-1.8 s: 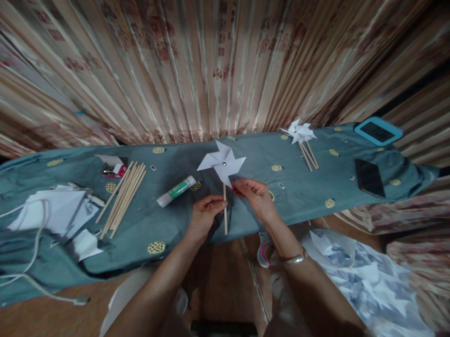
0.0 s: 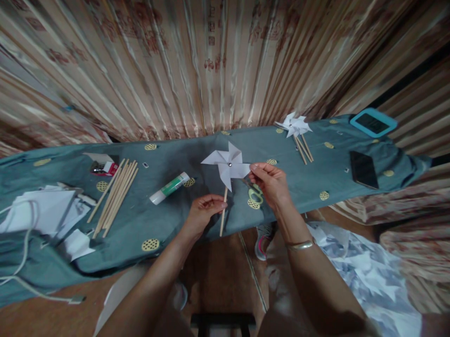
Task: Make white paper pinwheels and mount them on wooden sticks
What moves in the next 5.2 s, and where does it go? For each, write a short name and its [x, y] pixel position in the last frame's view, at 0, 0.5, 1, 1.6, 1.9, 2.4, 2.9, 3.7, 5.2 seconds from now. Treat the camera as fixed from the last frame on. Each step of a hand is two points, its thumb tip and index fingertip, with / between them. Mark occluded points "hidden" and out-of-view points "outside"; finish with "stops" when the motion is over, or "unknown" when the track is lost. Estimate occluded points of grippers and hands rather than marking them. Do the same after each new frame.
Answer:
white paper pinwheel on a wooden stick: [229, 170] [226, 169] [223, 167] [223, 167] [222, 166] [226, 170] [225, 168] stops
right hand: [249, 167]/[251, 168] [244, 171]/[245, 174] [234, 177]/[235, 181] [223, 185]/[228, 189] [237, 173]/[237, 184] [249, 167]/[250, 160] [250, 167]/[248, 165] [238, 175]/[237, 177] [250, 165]/[248, 162]

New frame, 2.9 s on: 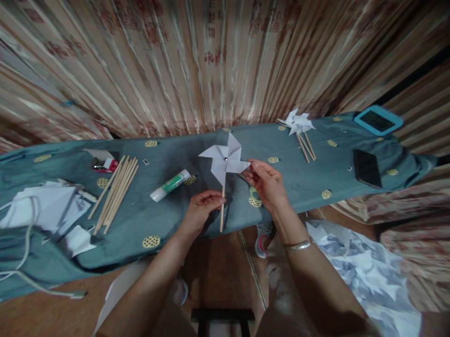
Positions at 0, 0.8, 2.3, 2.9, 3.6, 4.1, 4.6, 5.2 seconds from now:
white paper pinwheel on a wooden stick: [226, 165] [222, 164] [224, 166] [221, 164] [215, 163] stops
left hand: [229, 200]/[225, 198] [227, 197]/[222, 195] [227, 201]/[223, 199] [225, 199]/[221, 196] [220, 197]/[216, 194] stops
right hand: [252, 164]/[250, 163] [239, 172]/[239, 175] [252, 162]/[250, 160] [250, 164]/[248, 165] [238, 168]/[237, 173] [230, 173]/[231, 177] [224, 176]/[224, 181] [221, 178]/[219, 183]

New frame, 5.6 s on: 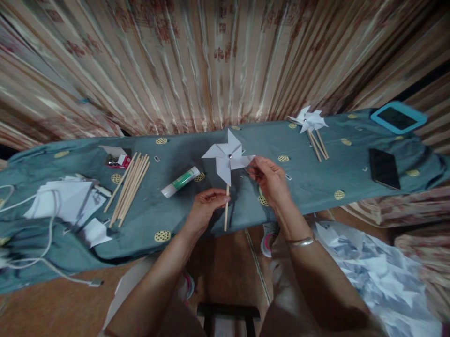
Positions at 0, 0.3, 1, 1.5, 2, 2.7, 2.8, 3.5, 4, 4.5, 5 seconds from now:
white paper pinwheel on a wooden stick: [230, 162] [233, 165] [231, 156] [225, 151] [223, 148] [222, 146] [222, 146] [223, 147] [217, 146] [205, 143] [258, 109]
left hand: [232, 197]/[229, 196] [235, 202]/[230, 200] [236, 195]/[230, 193] [232, 190]/[226, 188] [231, 186]/[224, 185] [230, 183]/[225, 183] [231, 183]/[225, 183] [232, 185]/[226, 184] [228, 184]/[223, 182] [218, 180]/[215, 179] [221, 178]/[219, 178]
right hand: [256, 158]/[253, 160] [258, 157]/[256, 157] [255, 151]/[253, 152] [246, 152]/[247, 156] [243, 155]/[244, 158] [236, 159]/[236, 164] [235, 160]/[236, 164] [227, 167]/[229, 171] [224, 171]/[224, 176] [214, 194]/[216, 197] [250, 166]/[253, 175]

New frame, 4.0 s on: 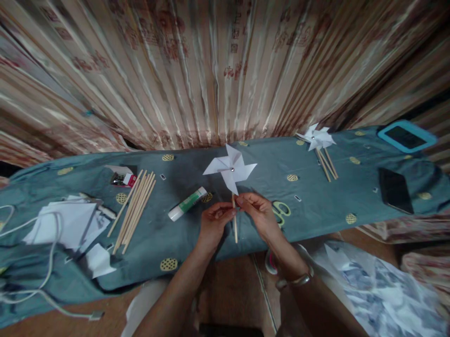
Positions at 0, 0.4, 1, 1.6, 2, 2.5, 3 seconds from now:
white paper pinwheel on a wooden stick: [232, 176] [220, 172] [275, 139] [312, 140] [308, 142] [308, 143] [305, 147]
left hand: [241, 212]/[235, 208] [230, 207]/[226, 204] [234, 206]/[230, 203] [234, 208]/[232, 204] [236, 207]/[234, 204] [237, 208]/[235, 205] [232, 220]/[230, 217]
right hand: [237, 199]/[236, 201] [225, 221]/[226, 223] [264, 193]/[266, 200] [318, 172]/[322, 173] [314, 172]/[319, 174] [311, 170]/[321, 174] [280, 183]/[283, 182]

